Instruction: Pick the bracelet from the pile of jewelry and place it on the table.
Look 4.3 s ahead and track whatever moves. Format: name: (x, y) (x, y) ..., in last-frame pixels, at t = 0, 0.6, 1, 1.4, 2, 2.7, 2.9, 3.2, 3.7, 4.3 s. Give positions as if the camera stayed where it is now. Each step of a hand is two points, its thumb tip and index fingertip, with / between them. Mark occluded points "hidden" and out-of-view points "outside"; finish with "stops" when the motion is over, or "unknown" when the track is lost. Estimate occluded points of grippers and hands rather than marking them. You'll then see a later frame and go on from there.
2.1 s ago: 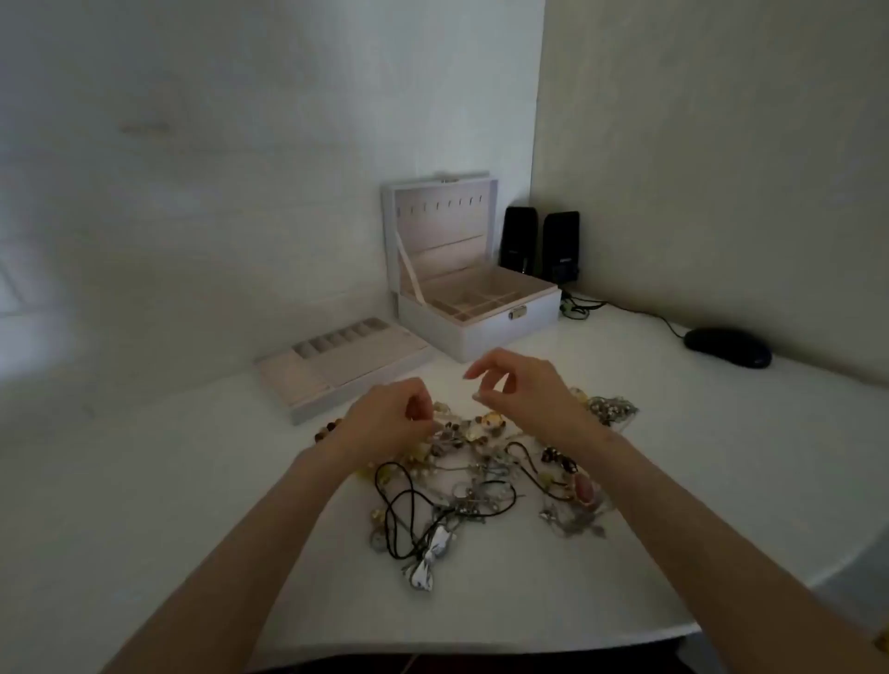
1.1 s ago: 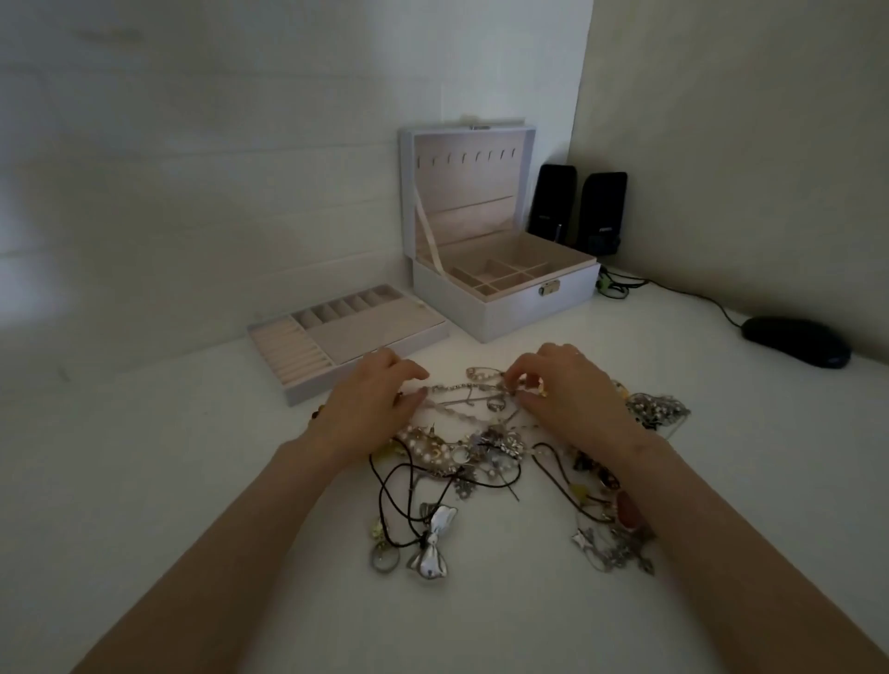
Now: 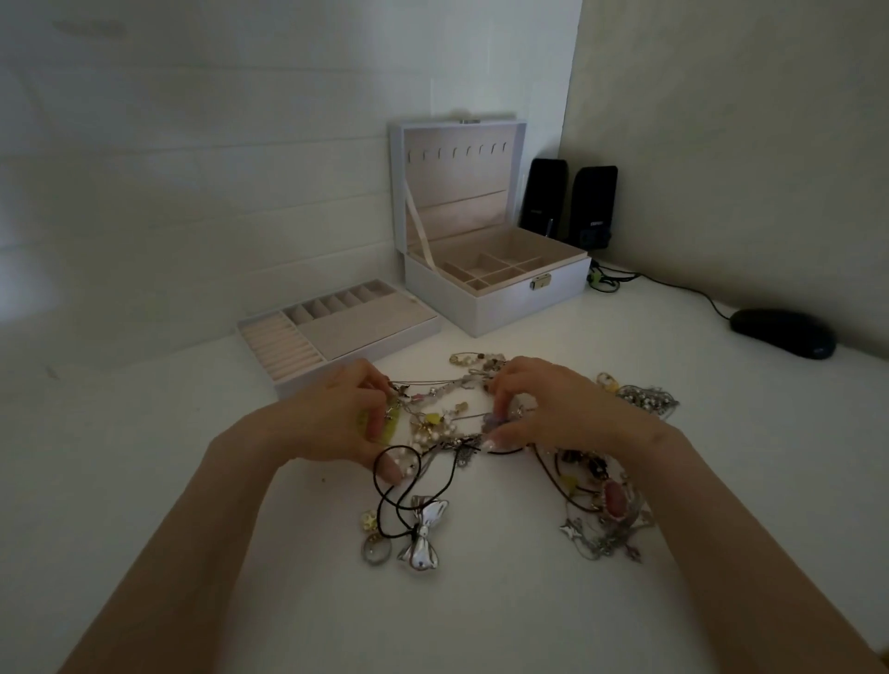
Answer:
brown and amber bead bracelet: (316, 392) (316, 392) (316, 392) (357, 388) (345, 398) (346, 392) (335, 369) (346, 351) (378, 318) (408, 281)
yellow bead bracelet: (381, 422) (405, 418) (385, 424) (352, 426) stops
white pearl bracelet: (420, 447) (382, 485) stops
tangled pile of jewelry: (474, 435) (493, 433) (486, 434) (480, 439) (476, 439) (469, 435) stops
left hand: (407, 484)/(376, 445) (442, 447)/(430, 425) (428, 476)/(391, 455) (376, 379)/(362, 374) (330, 405)/(344, 384) (348, 398)/(337, 387) (357, 345)/(340, 351) (342, 306)/(340, 318) (361, 306)/(370, 315) (382, 327)/(390, 353)
right hand: (478, 441)/(492, 424) (555, 382)/(551, 376) (521, 368)/(498, 360) (624, 381)/(617, 374) (495, 403)/(484, 386) (424, 388)/(406, 389) (383, 363)/(366, 326) (377, 351)/(373, 339) (409, 298)/(401, 299) (436, 251)/(423, 260)

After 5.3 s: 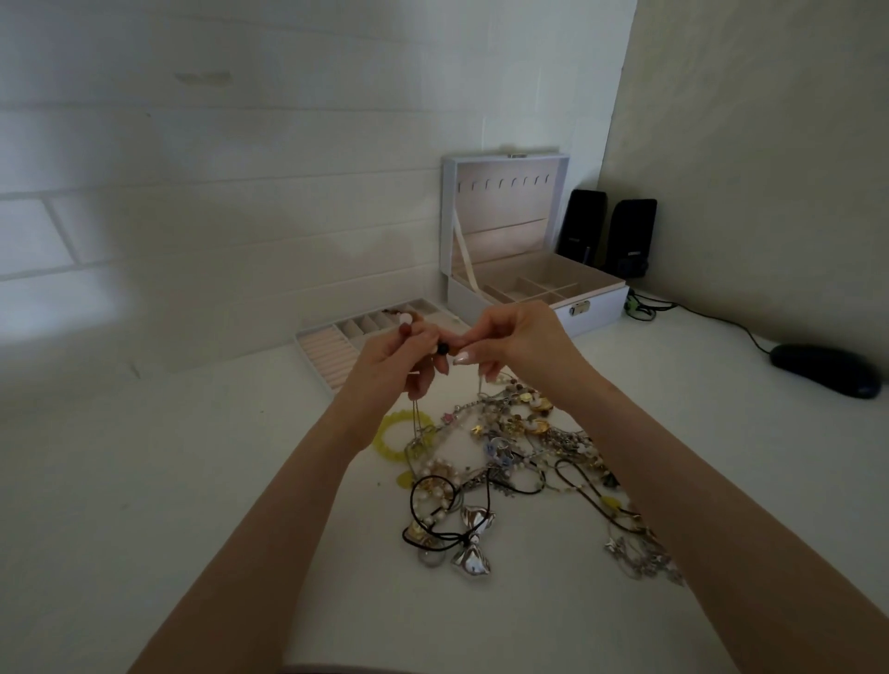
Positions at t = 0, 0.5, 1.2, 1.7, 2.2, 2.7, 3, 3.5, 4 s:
brown and amber bead bracelet: (425, 339) (394, 341) (418, 355) (462, 368) (514, 349) (571, 367) stops
yellow bead bracelet: (404, 435) (404, 435) (404, 435) (404, 435) (404, 435) (410, 435) (408, 426) (436, 382) (487, 349)
left hand: (432, 328)/(461, 341) (395, 316)/(426, 342) (441, 365)/(429, 394) (451, 349)/(450, 369) (464, 350)/(462, 336) (408, 406)/(395, 403) (397, 383)/(387, 386) (423, 344)/(424, 352) (464, 363)/(466, 348)
right hand: (454, 360)/(462, 350) (540, 282)/(544, 293) (477, 369)/(481, 370) (497, 327)/(488, 324) (522, 319)/(516, 328) (585, 356)/(582, 357) (575, 364)/(580, 344) (456, 395)/(439, 354) (500, 327)/(494, 331)

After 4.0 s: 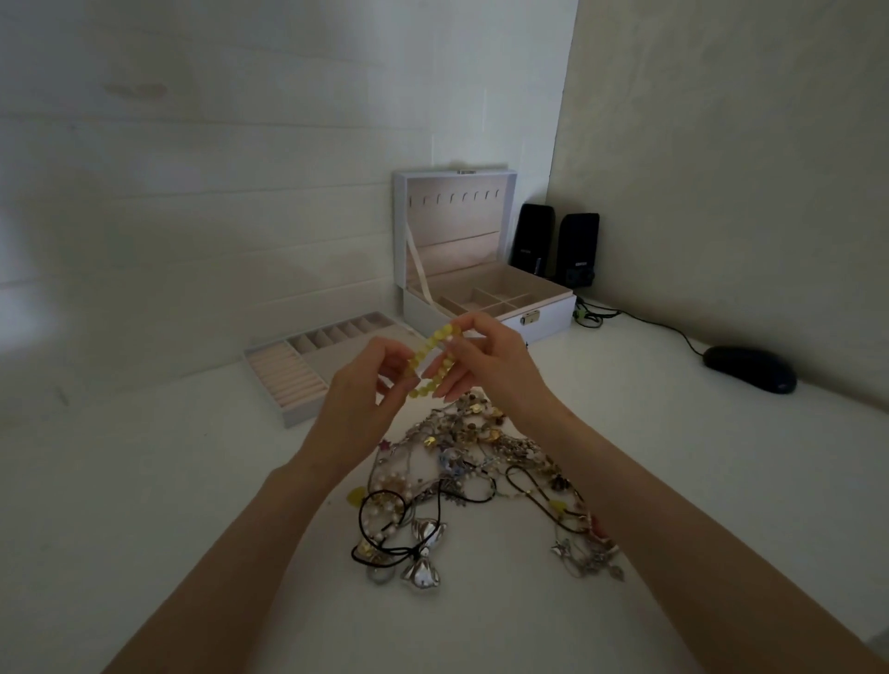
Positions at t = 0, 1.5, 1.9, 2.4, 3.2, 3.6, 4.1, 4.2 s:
yellow bead bracelet: (432, 361) (538, 367) stops
thin gold chain bracelet with small pearls: (496, 490) (496, 490) (496, 490) (496, 490) (507, 409) (493, 374) (494, 388) (496, 391)
left hand: (414, 376)/(415, 360) (421, 386)/(422, 383) (454, 393)/(441, 387) (451, 439)/(436, 438) (499, 411)/(496, 415) (466, 364)/(465, 375) (466, 365)/(464, 380) (478, 367)/(472, 388)
right hand: (448, 339)/(442, 343) (547, 366)/(544, 355) (494, 384)/(489, 378) (508, 463)/(489, 459) (509, 381)/(518, 383) (506, 392)/(500, 381) (496, 439)/(498, 424) (499, 436)/(499, 423)

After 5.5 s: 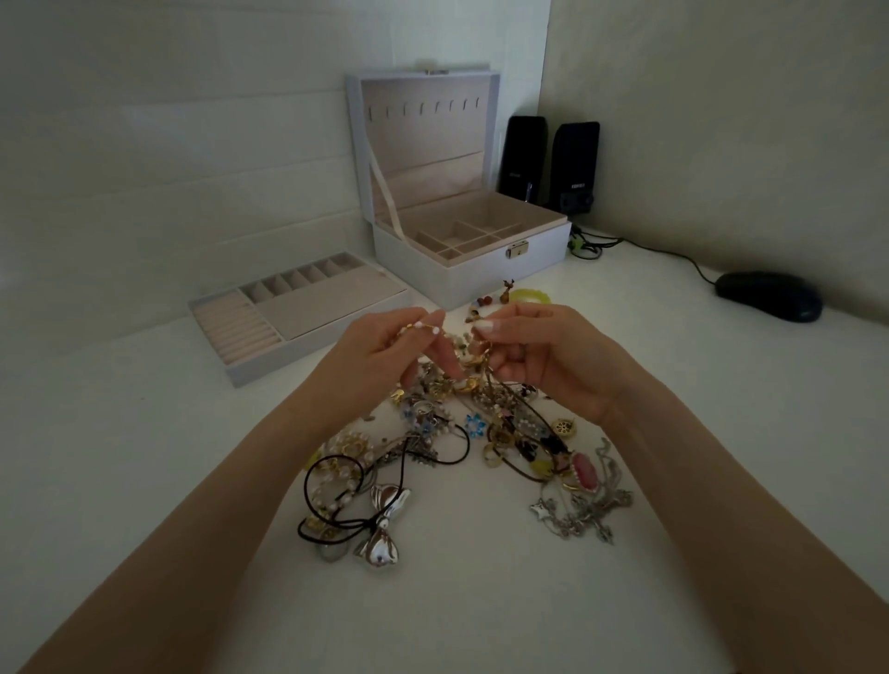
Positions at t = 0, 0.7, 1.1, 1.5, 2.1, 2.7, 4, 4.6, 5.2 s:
thin gold chain bracelet with small pearls: (456, 338) (544, 282) (554, 286) (551, 298) stops
white pearl bracelet: (340, 464) (340, 464) (340, 464) (340, 464) (355, 443) (365, 359) (591, 277) stops
left hand: (440, 308)/(457, 358) (478, 284)/(479, 283) (453, 287)/(459, 298) (436, 325)/(429, 324) (365, 452)/(355, 432) (387, 336)/(383, 338) (573, 277)/(562, 286) (513, 293)/(503, 296) (448, 356)/(434, 348)
right hand: (476, 332)/(480, 330) (543, 266)/(540, 264) (559, 278)/(556, 278) (554, 294)/(558, 281) (379, 410)/(369, 411) (383, 375)/(379, 357) (599, 285)/(597, 275) (554, 282)/(547, 274) (468, 344)/(471, 344)

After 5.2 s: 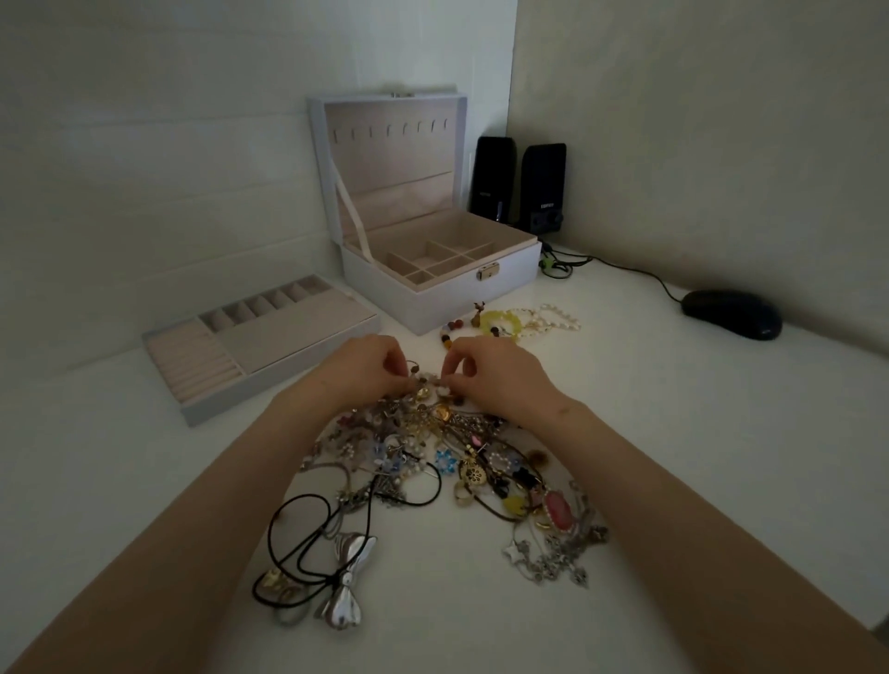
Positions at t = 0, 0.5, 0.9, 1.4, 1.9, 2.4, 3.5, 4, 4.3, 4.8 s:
grey stone and pearl bracelet: (429, 379) (455, 340) (453, 343) (485, 350) (487, 363) (528, 367) (439, 304) (449, 330) (529, 313) (575, 313)
left hand: (419, 384)/(405, 376) (420, 323)/(426, 322) (426, 309)/(430, 312) (431, 342)/(436, 344) (420, 316)/(431, 341) (381, 327)/(386, 353) (416, 288)/(436, 299) (465, 327)/(488, 322) (458, 320)/(470, 315) (422, 328)/(440, 332)
right hand: (440, 372)/(442, 372) (470, 321)/(467, 327) (444, 343)/(446, 322) (496, 307)/(479, 306) (498, 315)/(480, 286) (544, 271)/(504, 276) (473, 301)/(463, 260) (464, 341)/(456, 337) (517, 292)/(517, 295) (590, 303)/(586, 297)

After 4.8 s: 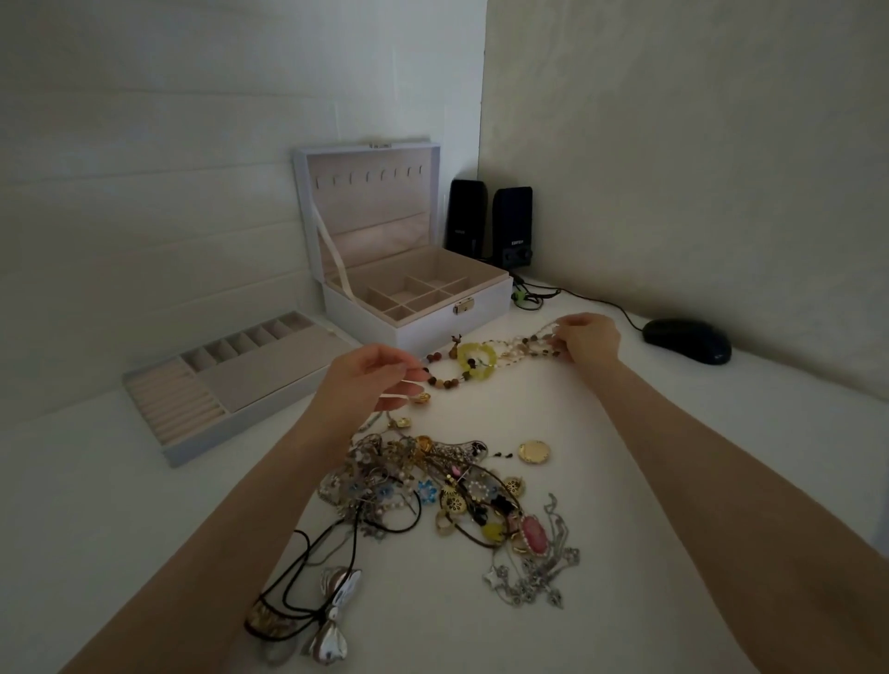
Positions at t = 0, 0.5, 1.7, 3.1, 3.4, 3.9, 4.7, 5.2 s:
grey stone and pearl bracelet: (546, 343) hidden (548, 363) stops
pale pink bead strand: hidden hidden (383, 470) (353, 432) (375, 444) (425, 403) (438, 372) (408, 366)
left hand: (402, 364)/(419, 367) (413, 372)/(424, 377) (358, 475)/(352, 438) (374, 404)/(370, 396) (373, 390)/(363, 390) (409, 379)/(402, 391) (400, 340)/(398, 383) (376, 323)/(427, 402)
right hand: (560, 334)/(556, 328) (531, 341)/(526, 329) (425, 478)/(427, 468) (384, 443)/(395, 429) (375, 467)/(388, 464) (424, 357)/(432, 371) (470, 320)/(466, 373) (451, 345)/(437, 353)

